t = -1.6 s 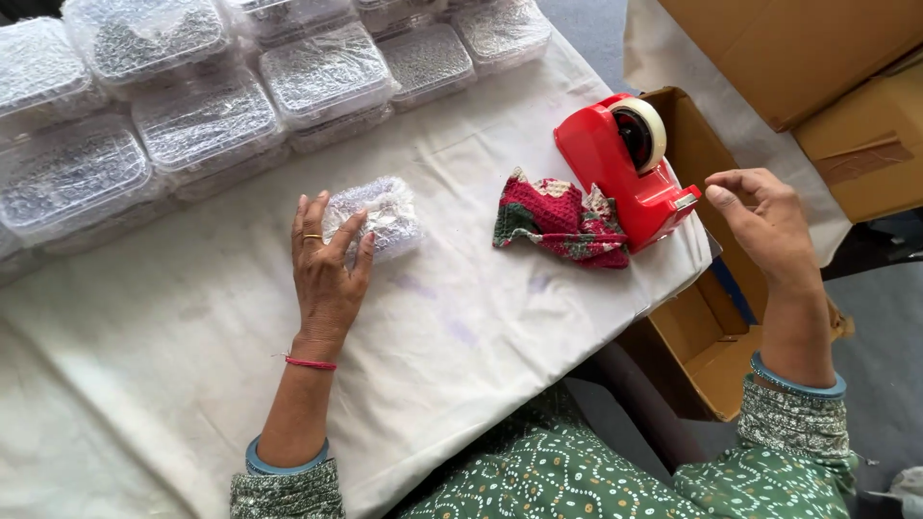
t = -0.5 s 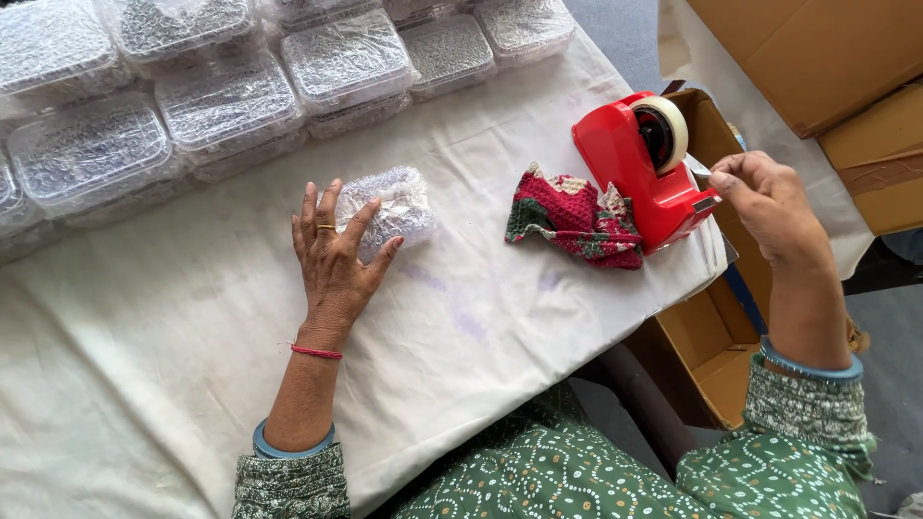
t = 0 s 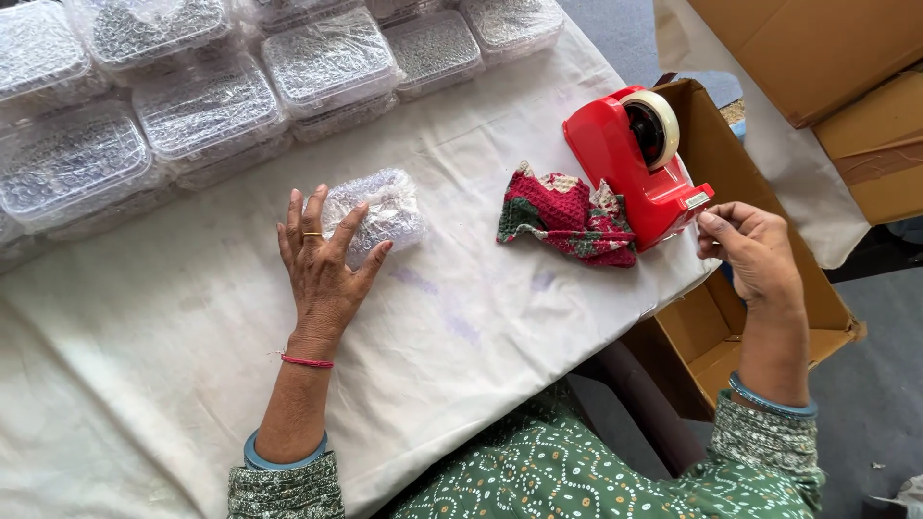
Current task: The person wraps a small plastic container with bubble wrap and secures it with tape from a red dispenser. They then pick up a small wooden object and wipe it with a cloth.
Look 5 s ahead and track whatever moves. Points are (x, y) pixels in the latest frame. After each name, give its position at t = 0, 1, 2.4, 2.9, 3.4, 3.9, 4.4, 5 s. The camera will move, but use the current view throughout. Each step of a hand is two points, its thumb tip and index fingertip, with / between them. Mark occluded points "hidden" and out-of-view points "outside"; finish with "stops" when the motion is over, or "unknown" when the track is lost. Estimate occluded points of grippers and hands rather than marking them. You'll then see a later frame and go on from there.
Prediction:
bubble-wrapped plastic container: (374, 215) (370, 218) (362, 210) (360, 214) (366, 213) (357, 186) (379, 218) (374, 212)
strip of clear tape: (698, 215) (398, 189) hidden hidden hidden hidden hidden hidden
left hand: (394, 248)/(369, 212) (395, 241)/(368, 206) (391, 239)/(360, 206) (388, 240)/(361, 205) (305, 216)/(280, 202) (298, 214)/(284, 204) (320, 219)/(311, 223) (307, 214)/(302, 199)
right hand: (706, 214)/(703, 216) (403, 186)/(406, 187) (367, 196)/(385, 144) (408, 174)/(411, 150) (403, 184)/(420, 166) (411, 193)/(408, 152) (417, 187)/(421, 176) (412, 193)/(408, 185)

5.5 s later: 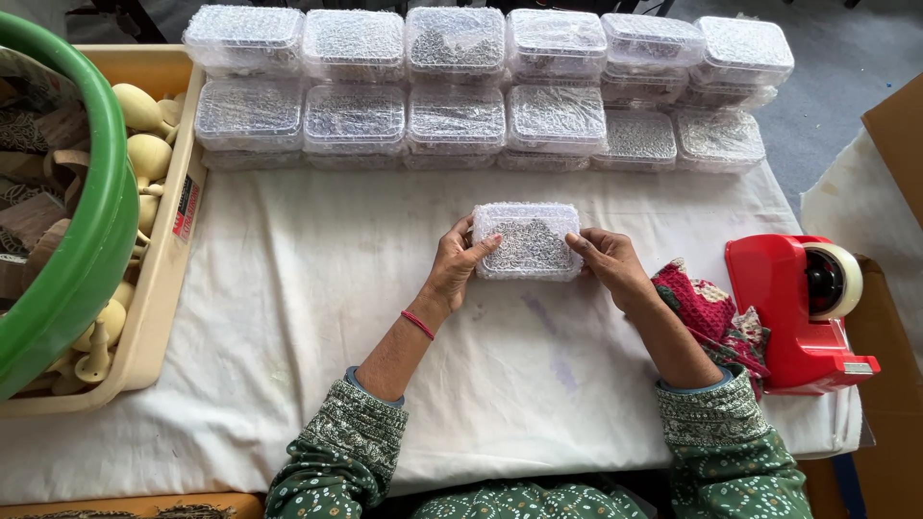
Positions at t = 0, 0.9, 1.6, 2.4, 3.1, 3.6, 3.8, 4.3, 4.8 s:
left hand: (500, 238)/(492, 215) (487, 229)/(482, 210) (485, 228)/(491, 219) (485, 228)/(492, 217) (471, 224)/(483, 214) (464, 212)/(484, 212) (462, 213)/(484, 213) (467, 215)/(485, 214) (478, 220)/(495, 226)
right hand: (572, 236)/(563, 241) (563, 238)/(554, 247) (569, 237)/(564, 248) (572, 242)/(571, 249) (583, 233)/(568, 234) (573, 249)/(560, 243) (566, 257)/(557, 247) (575, 239)/(554, 241) (573, 238)/(559, 242)

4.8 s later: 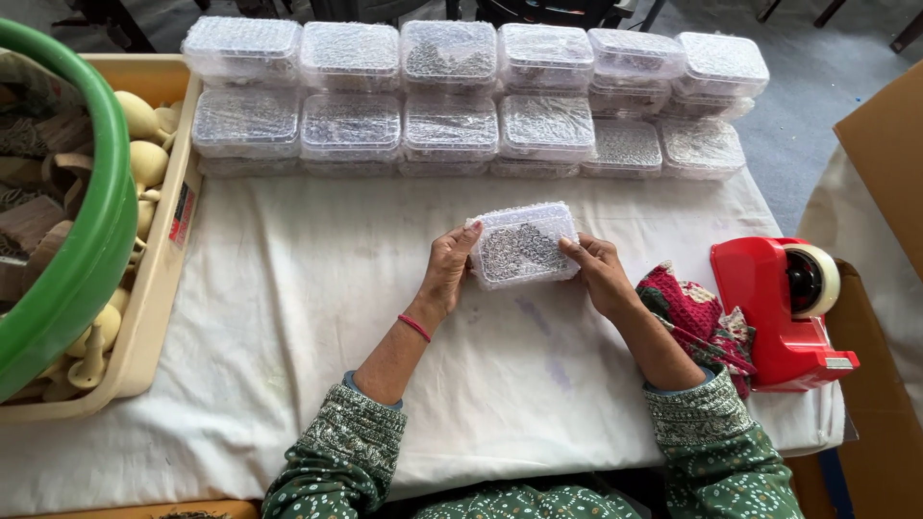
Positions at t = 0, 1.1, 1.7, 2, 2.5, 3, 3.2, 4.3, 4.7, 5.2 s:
bubble-wrapped plastic container: (524, 245) (523, 249) (529, 235) (531, 236) (664, 148) (647, 122) (641, 124) (628, 125) stops
left hand: (472, 224)/(489, 229) (475, 227)/(488, 237) (521, 259)/(481, 209) (522, 262)/(485, 210) (506, 242)/(496, 223) (505, 243)/(506, 229) (504, 244)/(506, 232) (504, 247)/(510, 241) stops
right hand: (565, 240)/(551, 245) (563, 243)/(548, 247) (571, 233)/(557, 236) (571, 234)/(558, 237) (714, 158)/(695, 171) (694, 117)/(682, 130) (685, 115)/(674, 132) (664, 116)/(675, 134) (639, 145)/(669, 118) (635, 143)/(660, 121)

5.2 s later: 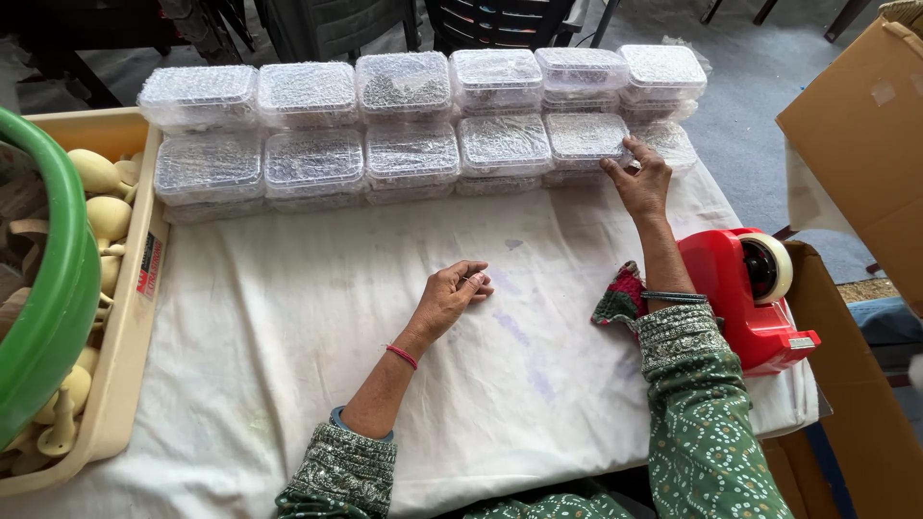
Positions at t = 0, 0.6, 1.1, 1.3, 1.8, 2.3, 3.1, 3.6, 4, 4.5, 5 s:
red and green patterned cloth: (622, 297) (622, 297) (608, 313) (546, 312) (520, 349) (520, 344) (515, 356) (521, 343) (529, 333) (555, 311) (470, 290)
left hand: (480, 273)/(486, 267) (482, 273)/(489, 265) (482, 275)/(489, 266) (478, 273)/(484, 264) (412, 300)/(408, 276) unknown
right hand: (599, 161)/(622, 138) (599, 274)/(615, 240) (614, 289)/(608, 271) (553, 280)/(538, 259) (507, 313)/(494, 270) (509, 309)/(498, 276) (506, 317)/(495, 281) (505, 323)/(492, 277) (510, 323)/(487, 293) (532, 261)/(516, 247) (476, 276)/(465, 257)

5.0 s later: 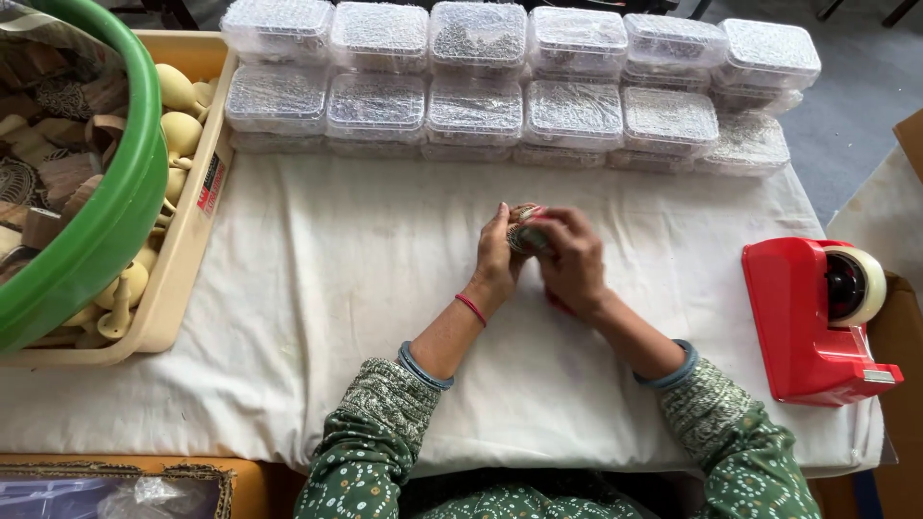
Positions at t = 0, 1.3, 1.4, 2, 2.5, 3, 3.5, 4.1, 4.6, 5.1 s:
red and green patterned cloth: (539, 248) (558, 249) (559, 246) (555, 263) (570, 262) (570, 266) (574, 259) (572, 260) (555, 259) (565, 258)
carved wooden printing block: (521, 225) (522, 231) (526, 235) (529, 227) (540, 226) (541, 227) (547, 212) (544, 216) (533, 227) (529, 209)
left hand: (499, 204)/(531, 207) (492, 191)/(538, 207) (505, 198)/(541, 204) (521, 194)/(516, 175) (552, 218)/(553, 213) (561, 236)/(547, 220) (538, 210)/(540, 204) (543, 221)/(541, 191) (543, 235)/(522, 174) (517, 198)/(529, 212)
right hand: (531, 248)/(523, 227) (546, 236)/(542, 217) (555, 234)/(549, 214) (546, 244)/(541, 224) (569, 230)/(565, 209) (570, 229)/(551, 216) (569, 217)/(569, 189) (576, 212)/(566, 191) (544, 239)/(535, 224) (550, 222)/(560, 184)

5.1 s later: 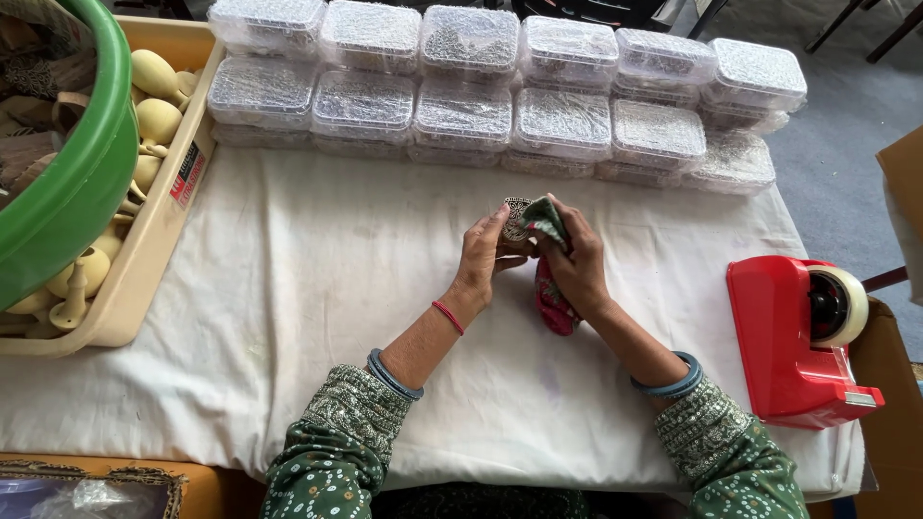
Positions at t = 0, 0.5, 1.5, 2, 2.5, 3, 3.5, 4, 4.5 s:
red and green patterned cloth: (549, 270) (526, 253) (519, 255) (529, 257) (522, 253) (558, 268) (545, 275) (550, 274) (534, 275)
left hand: (505, 209)/(516, 223) (491, 208)/(511, 215) (532, 250)/(515, 196) (532, 251)/(523, 197) (530, 257)/(526, 200) (541, 248)/(527, 190) (522, 222)/(521, 195) (524, 227)/(501, 192) (522, 236)/(518, 216)
right hand: (536, 234)/(547, 197) (534, 247)/(524, 214) (535, 259)/(515, 235) (536, 256)/(519, 237) (532, 260)/(513, 241) (558, 224)/(545, 211) (551, 229)/(543, 205) (554, 225)/(544, 209) (540, 247)/(524, 223)

